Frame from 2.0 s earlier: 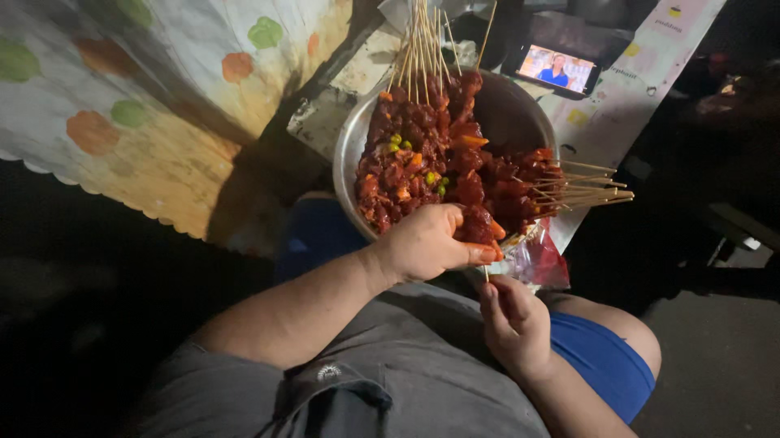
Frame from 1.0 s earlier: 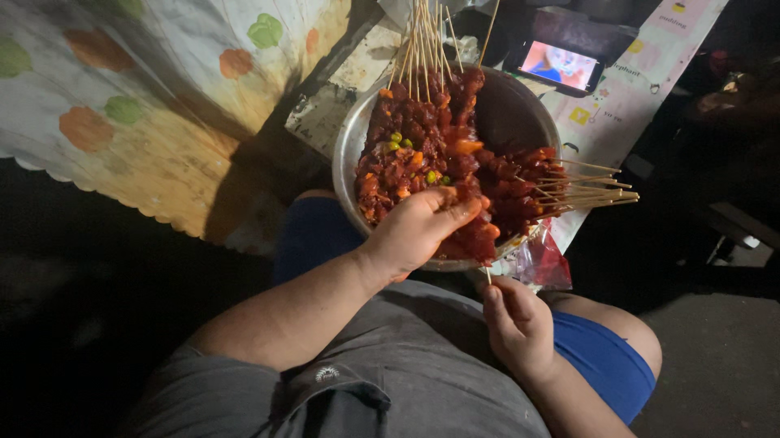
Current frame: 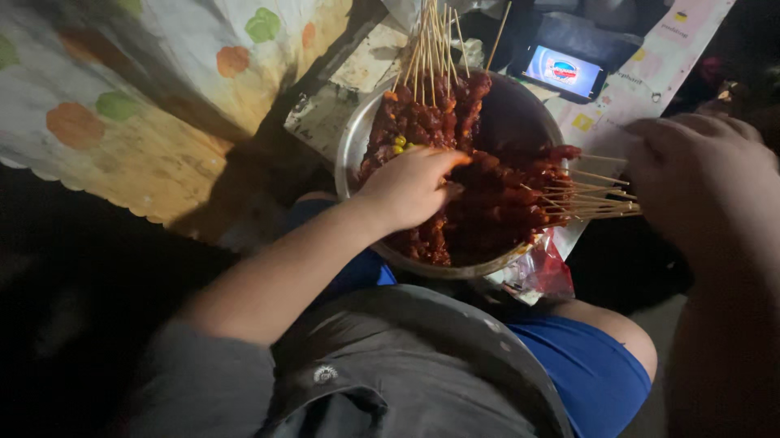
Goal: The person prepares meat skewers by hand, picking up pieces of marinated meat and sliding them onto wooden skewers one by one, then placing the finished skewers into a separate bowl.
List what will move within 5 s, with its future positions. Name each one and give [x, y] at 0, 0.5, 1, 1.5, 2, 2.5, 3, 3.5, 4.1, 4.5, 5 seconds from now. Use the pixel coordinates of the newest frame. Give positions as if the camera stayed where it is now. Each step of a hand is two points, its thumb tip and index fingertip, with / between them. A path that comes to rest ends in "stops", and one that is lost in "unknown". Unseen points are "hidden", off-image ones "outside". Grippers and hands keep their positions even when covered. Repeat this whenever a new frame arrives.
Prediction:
wooden skewer of red meat: [522, 159] [538, 156] [536, 143] stops
wooden skewer of red meat: [473, 100] [473, 100] [473, 100] [506, 73] [506, 80] [506, 90] [505, 105] [461, 211] [457, 218] stops
left hand: [451, 185]/[467, 154] [490, 154]/[497, 150] [529, 127]/[542, 122] [485, 123]/[485, 124] [483, 146]/[487, 141] [464, 151]/[467, 144] [487, 118]/[467, 112] [461, 173]/[478, 174] [468, 220]/[477, 223] stops
right hand: [644, 145]/[647, 137] [637, 335]/[632, 336] [629, 328]/[636, 322] [631, 328]/[631, 321] [627, 332]/[627, 325] [625, 331]/[627, 321] [627, 332]/[622, 310] [489, 281]/[473, 276] [477, 281]/[467, 282] stops

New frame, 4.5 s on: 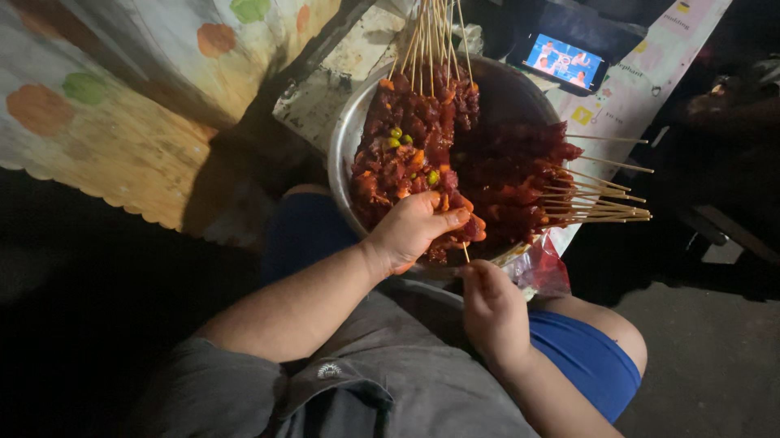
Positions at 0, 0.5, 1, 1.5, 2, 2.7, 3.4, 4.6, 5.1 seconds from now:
left hand: [463, 211]/[471, 215] [463, 209]/[474, 216] [463, 210]/[473, 215] [450, 186]/[468, 203] [452, 191]/[472, 187] [436, 175]/[450, 184] [430, 155]/[442, 164] [415, 181]/[412, 163] [411, 170]/[415, 160]
right hand: [470, 273]/[465, 273] [466, 270]/[465, 270] [469, 265]/[466, 264] [466, 275]/[463, 271] [467, 275]/[460, 275] [462, 281]/[456, 285] [463, 280]/[458, 285] [491, 274]/[480, 277] [490, 273]/[480, 276]

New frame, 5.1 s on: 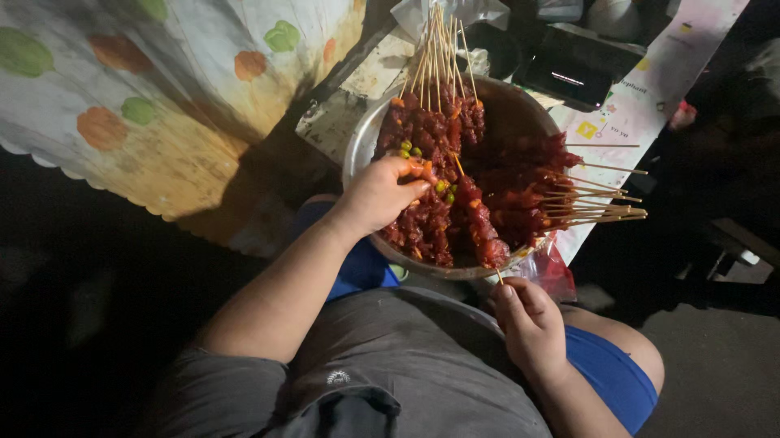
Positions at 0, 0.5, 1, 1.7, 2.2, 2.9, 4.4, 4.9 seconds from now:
marinated meat piece: hidden hidden hidden [430, 194] [425, 169] [410, 139] [417, 147] [430, 150]
left hand: [426, 189]/[429, 179] [428, 197]/[428, 192] [448, 197]/[446, 188] [426, 205]/[443, 194] [440, 178]/[434, 170] [421, 141]/[426, 137] [417, 155]/[435, 142] [433, 158]/[446, 153]

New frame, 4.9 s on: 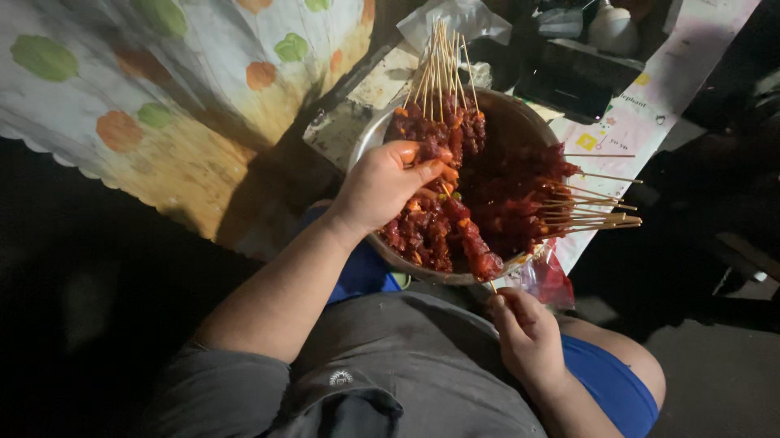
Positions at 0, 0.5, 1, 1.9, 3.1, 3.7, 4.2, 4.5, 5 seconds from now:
wooden skewer of red meat: [469, 235] [467, 238] [472, 229] [469, 241] [475, 236] [480, 226] [549, 168] [546, 152] [526, 163]
marinated meat piece: [435, 156] [430, 167] [442, 173] [447, 196] [454, 189] [465, 184] [507, 139] [506, 150] hidden
left hand: [438, 163]/[450, 158] [437, 170]/[450, 179] [433, 150]/[453, 152] [441, 182]/[463, 185] [457, 193]/[467, 172] [490, 248]/[498, 227] [453, 200]/[442, 151] [430, 193]/[431, 163] [445, 189]/[446, 163]
right hand: [496, 302]/[489, 302] [494, 307]/[488, 307] [503, 303]/[496, 301] [498, 311]/[492, 312] [505, 310]/[497, 309] [508, 302]/[499, 304] [627, 241]/[624, 249] [637, 164]/[643, 171] [639, 165]/[630, 149]

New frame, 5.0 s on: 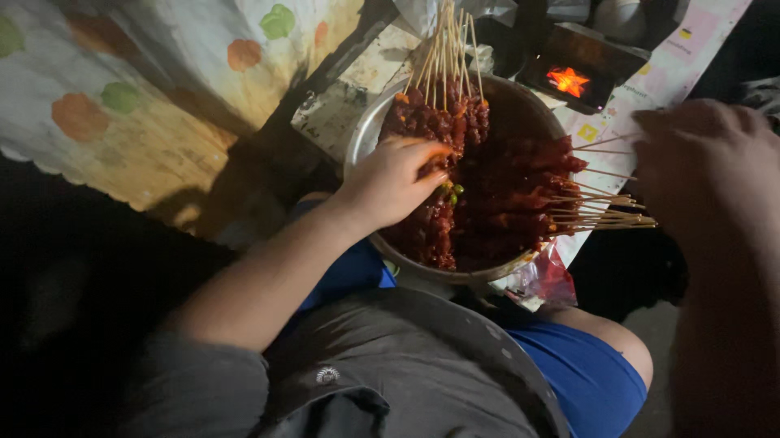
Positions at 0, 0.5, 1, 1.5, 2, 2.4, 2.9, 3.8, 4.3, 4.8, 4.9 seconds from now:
wooden skewer of red meat: [534, 153] [552, 155] stops
meat skewer with orange end piece: [479, 120] [489, 105] [496, 96] [500, 131] [500, 172] [493, 199] [477, 207] [472, 216] [473, 227] stops
left hand: [444, 177]/[446, 150] [490, 148]/[490, 140] [496, 137]/[491, 131] [467, 128]/[461, 126] [504, 164]/[504, 174] [483, 175]/[506, 193] [484, 222]/[495, 213] [473, 208]/[483, 212] [461, 187]/[479, 194] [476, 202]/[492, 219] [474, 201]/[493, 214]
right hand: [647, 158]/[638, 141] [653, 316]/[659, 304] [632, 320]/[637, 305] [626, 332]/[640, 316] [494, 298]/[487, 265] [485, 286]/[474, 284] [471, 293]/[467, 284] [477, 293]/[468, 291] [475, 297]/[466, 298] stops

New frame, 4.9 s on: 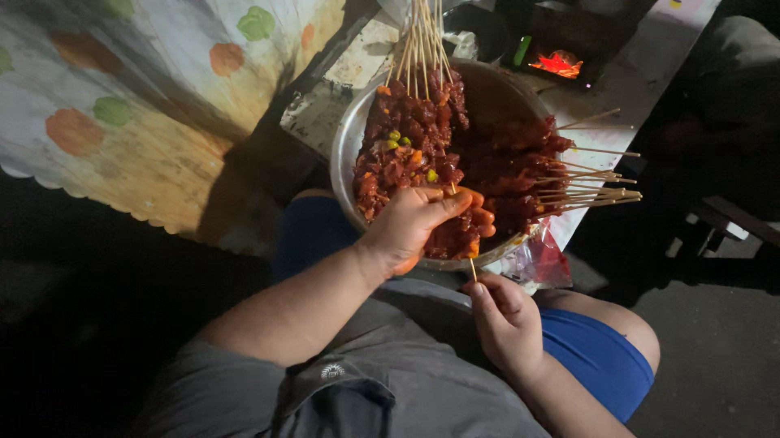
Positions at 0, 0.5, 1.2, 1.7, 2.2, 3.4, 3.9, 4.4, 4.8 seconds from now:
meat skewer with orange end piece: [461, 213] [447, 220] [448, 220] [456, 222] [464, 225] [477, 214] [465, 222] [449, 227] [448, 229]
left hand: [459, 190]/[480, 202] [430, 160]/[445, 157] [415, 150]/[430, 152] [429, 163]/[448, 164] [440, 177]/[458, 174] [402, 200]/[400, 193] [408, 164]/[415, 159] [404, 155]/[419, 160] [412, 164]/[426, 165]
right hand: [476, 289]/[468, 292] [475, 296]/[468, 294] [478, 297]/[472, 295] [479, 297]/[473, 295] [482, 299]/[476, 298] [496, 289]/[487, 289] [489, 294]/[481, 294] [479, 301]/[474, 298] [479, 301]/[473, 299]

